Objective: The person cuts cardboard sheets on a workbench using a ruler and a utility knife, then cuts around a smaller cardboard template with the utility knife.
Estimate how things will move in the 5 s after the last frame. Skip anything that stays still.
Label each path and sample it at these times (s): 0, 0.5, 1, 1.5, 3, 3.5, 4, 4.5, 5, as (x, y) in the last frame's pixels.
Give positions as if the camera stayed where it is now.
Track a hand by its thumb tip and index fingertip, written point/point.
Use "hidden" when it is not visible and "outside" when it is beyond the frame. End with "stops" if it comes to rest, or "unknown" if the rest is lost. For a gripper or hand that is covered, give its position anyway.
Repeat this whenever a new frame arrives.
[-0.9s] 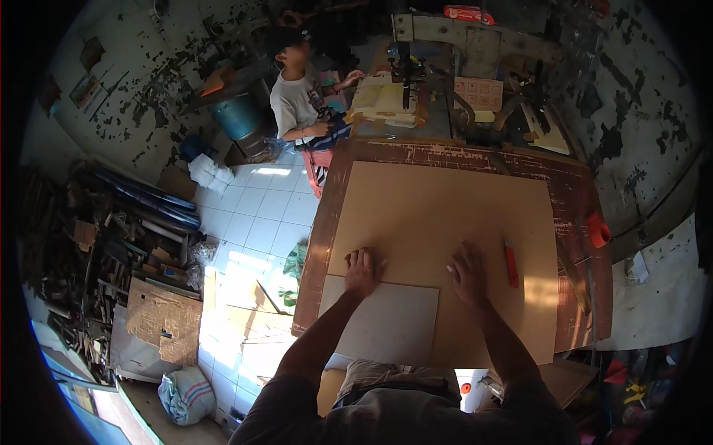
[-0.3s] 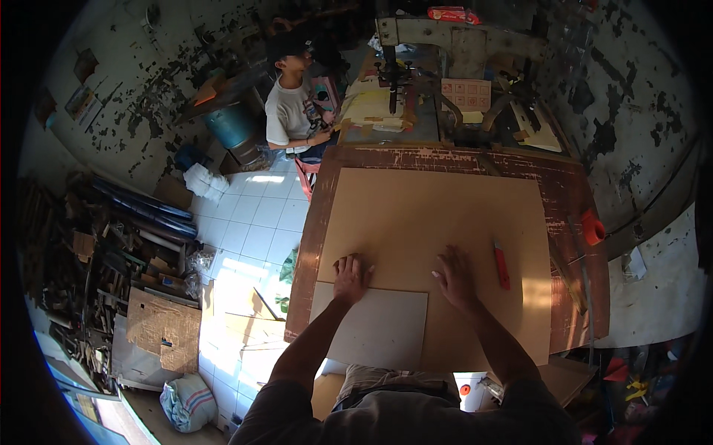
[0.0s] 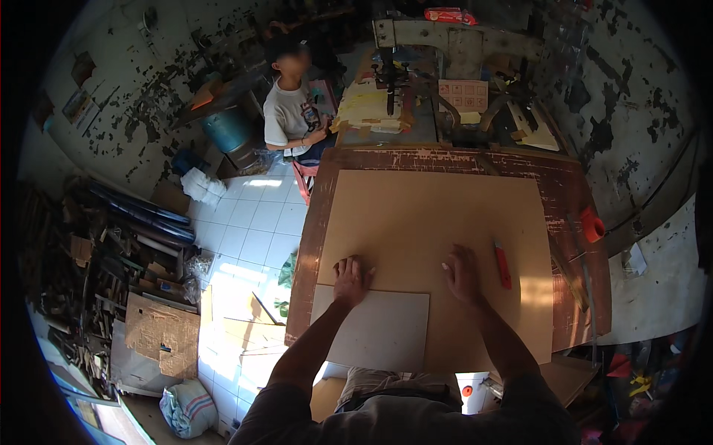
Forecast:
small grey cardboard template: (371, 328) (371, 328) (371, 328) (371, 328) (411, 348) (443, 356) (465, 298) (494, 238) (494, 238)
red utility knife: (502, 266) (502, 266) (502, 266) (502, 266) (502, 266) (502, 266) (507, 259) (570, 269) (576, 259)
long wooden ruler: (560, 265) (560, 265) (560, 265) (560, 265) (560, 265) (560, 265) (560, 265) (560, 265) (559, 246)
left hand: (372, 271)/(358, 257) (373, 271)/(357, 256) (374, 272)/(358, 257) (374, 270)/(359, 257) (318, 375)/(313, 368) (393, 385)/(387, 374) (383, 317)/(386, 307) (417, 313)/(409, 309) (406, 368)/(410, 371)
right hand: (449, 265)/(453, 257) (452, 260)/(456, 250) (454, 256)/(458, 247) (452, 255)/(458, 245) (450, 328)/(444, 333) (473, 299)/(477, 293) (502, 266)/(508, 255) (558, 277)/(572, 264) (560, 279)/(574, 260)

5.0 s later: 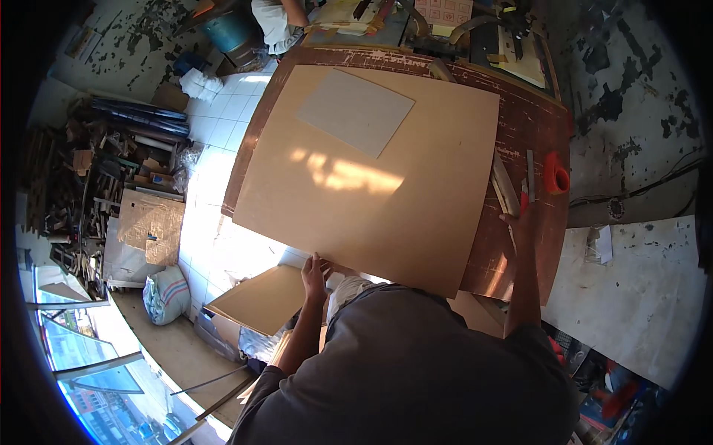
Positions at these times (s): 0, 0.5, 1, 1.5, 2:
red utility knife: (525, 202) (575, 208) (608, 260) (611, 268) (546, 240)
large brown cardboard sheet: (373, 172) (368, 171) (360, 170) (350, 163) (342, 155)
long wooden ruler: (500, 176) (520, 162) (550, 188) (551, 183) (458, 175)
left hand: (316, 253)/(321, 258) (307, 246)/(312, 252) (292, 241)/(296, 245) (273, 223)/(277, 226) (260, 203)/(255, 206)
right hand: (503, 218)/(526, 205) (562, 207)/(576, 208) (598, 257)/(608, 265) (602, 264)/(609, 272) (533, 239)/(540, 235)

